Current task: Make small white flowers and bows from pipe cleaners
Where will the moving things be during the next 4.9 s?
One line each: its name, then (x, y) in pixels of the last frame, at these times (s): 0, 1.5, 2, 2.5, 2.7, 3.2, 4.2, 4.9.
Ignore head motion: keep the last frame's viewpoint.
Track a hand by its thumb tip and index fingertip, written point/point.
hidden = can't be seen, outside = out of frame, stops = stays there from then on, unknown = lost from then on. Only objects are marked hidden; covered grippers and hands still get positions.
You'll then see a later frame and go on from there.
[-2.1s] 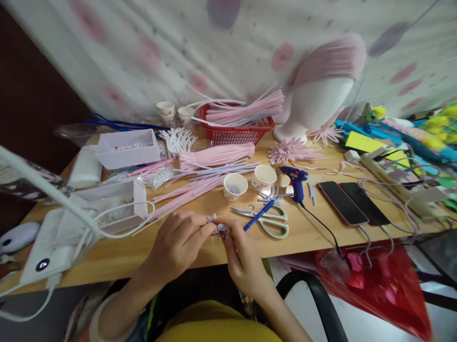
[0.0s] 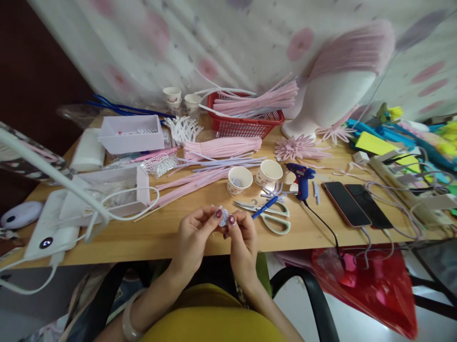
small pale lavender pipe-cleaner flower: (224, 218) (215, 216) (213, 215) (213, 222) (215, 224) (216, 223) (218, 221) (221, 222)
left hand: (227, 212)/(222, 214) (216, 213)/(214, 213) (211, 209)/(213, 214) (217, 215)/(213, 218) (218, 217)/(214, 220) (215, 212)/(214, 220) (219, 211)/(217, 220) (219, 215)/(218, 219)

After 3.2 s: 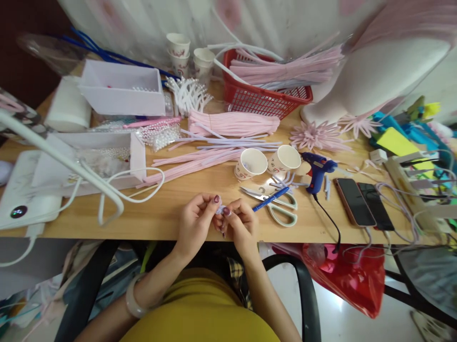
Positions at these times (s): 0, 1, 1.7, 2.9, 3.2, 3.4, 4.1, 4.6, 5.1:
small pale lavender pipe-cleaner flower: (221, 209) (224, 208) (228, 209) (228, 203) (224, 211) (224, 223) (233, 220) (232, 224) (233, 228)
left hand: (223, 197)/(219, 205) (227, 197)/(223, 206) (226, 201)/(223, 205) (233, 214)/(226, 198) (229, 218)/(227, 203) (228, 222)/(224, 203) (229, 219)/(237, 214) (223, 217)/(230, 222) (223, 217)/(235, 219)

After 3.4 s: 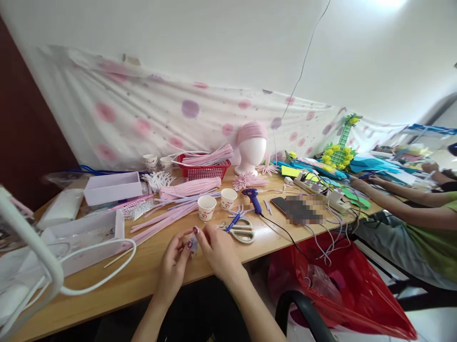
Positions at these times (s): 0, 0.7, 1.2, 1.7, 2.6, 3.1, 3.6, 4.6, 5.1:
small pale lavender pipe-cleaner flower: (193, 244) (202, 245) (200, 246) (201, 247) (198, 249) (195, 249) (192, 257) (199, 239) (197, 244)
left hand: (195, 241)/(192, 232) (198, 244)/(203, 238) (192, 242)/(199, 244) (193, 243)/(201, 240) (194, 245)/(200, 241) (197, 242)/(204, 230) (212, 247)/(219, 244) (199, 244)/(201, 230) (192, 241)/(203, 237)
right hand: (196, 228)/(204, 241) (200, 230)/(205, 249) (195, 252)/(200, 241) (202, 241)/(199, 244) (195, 247)/(185, 244) (197, 244)/(188, 248) (195, 257)/(180, 264) (196, 242)/(191, 254) (203, 238)/(207, 254)

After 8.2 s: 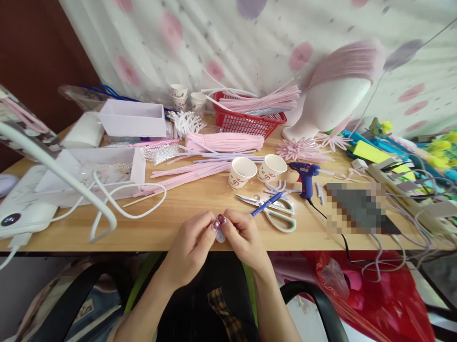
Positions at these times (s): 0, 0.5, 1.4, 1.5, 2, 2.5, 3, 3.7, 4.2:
small pale lavender pipe-cleaner flower: (220, 234) (221, 225) (218, 225) (218, 225) (216, 226) (222, 222) (221, 213) (222, 223) (219, 216)
left hand: (216, 221)/(210, 241) (218, 216)/(216, 237) (226, 233)/(217, 244) (221, 229)/(216, 236) (214, 224)/(213, 235) (219, 220)/(220, 236) (216, 219)/(223, 229) (220, 226)/(217, 231) (218, 216)/(218, 212)
right hand: (218, 216)/(232, 237) (227, 211)/(227, 236) (220, 213)/(224, 235) (221, 211)/(226, 235) (219, 213)/(222, 236) (226, 210)/(230, 235) (233, 213)/(227, 208) (226, 210)/(225, 220) (224, 212)/(222, 225)

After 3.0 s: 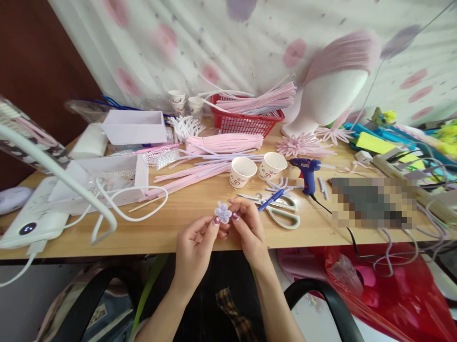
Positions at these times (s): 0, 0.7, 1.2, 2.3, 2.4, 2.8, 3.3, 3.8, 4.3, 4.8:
small pale lavender pipe-cleaner flower: (223, 213) (224, 223) (222, 216) (222, 214) (222, 212) (220, 213) (219, 218) (220, 218) (215, 221) (215, 223)
left hand: (219, 219)/(226, 229) (222, 226)/(220, 232) (220, 216)/(220, 213) (220, 213)/(218, 213) (221, 212)/(216, 215) (215, 211)/(218, 216) (220, 224)/(220, 217) (216, 220)/(215, 219) stops
right hand: (234, 213)/(229, 208) (227, 210)/(227, 220) (226, 212)/(225, 225) (237, 206)/(230, 225) (234, 208)/(228, 221) (226, 211)/(228, 228) (226, 216)/(226, 230) (223, 220)/(223, 232) (221, 221)/(219, 222) (217, 221)/(217, 221)

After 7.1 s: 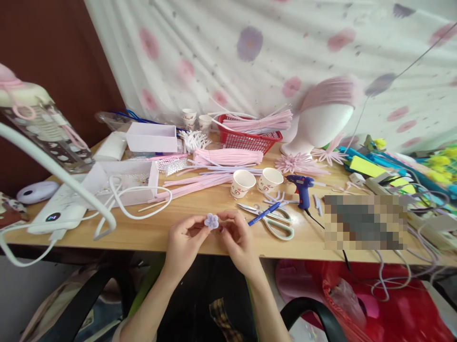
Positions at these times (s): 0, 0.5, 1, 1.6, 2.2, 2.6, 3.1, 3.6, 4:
small pale lavender pipe-cleaner flower: (211, 221) (220, 234) (220, 234) (221, 230) (201, 227) (193, 228) (200, 235) (207, 243) (206, 271)
left hand: (211, 224)/(213, 222) (239, 237)/(244, 223) (238, 235)/(249, 233) (220, 233)/(223, 223) (203, 225)/(196, 225) (190, 225)/(190, 230) (201, 228)/(200, 235) (208, 240)/(210, 240) (213, 268)/(213, 262)
right hand: (221, 228)/(216, 218) (218, 235)/(208, 242) (218, 239)/(206, 233) (214, 231)/(210, 244) (267, 217)/(263, 221) (253, 227)/(250, 217) (216, 235)/(202, 233) (220, 245)/(217, 253) (214, 266)/(219, 265)

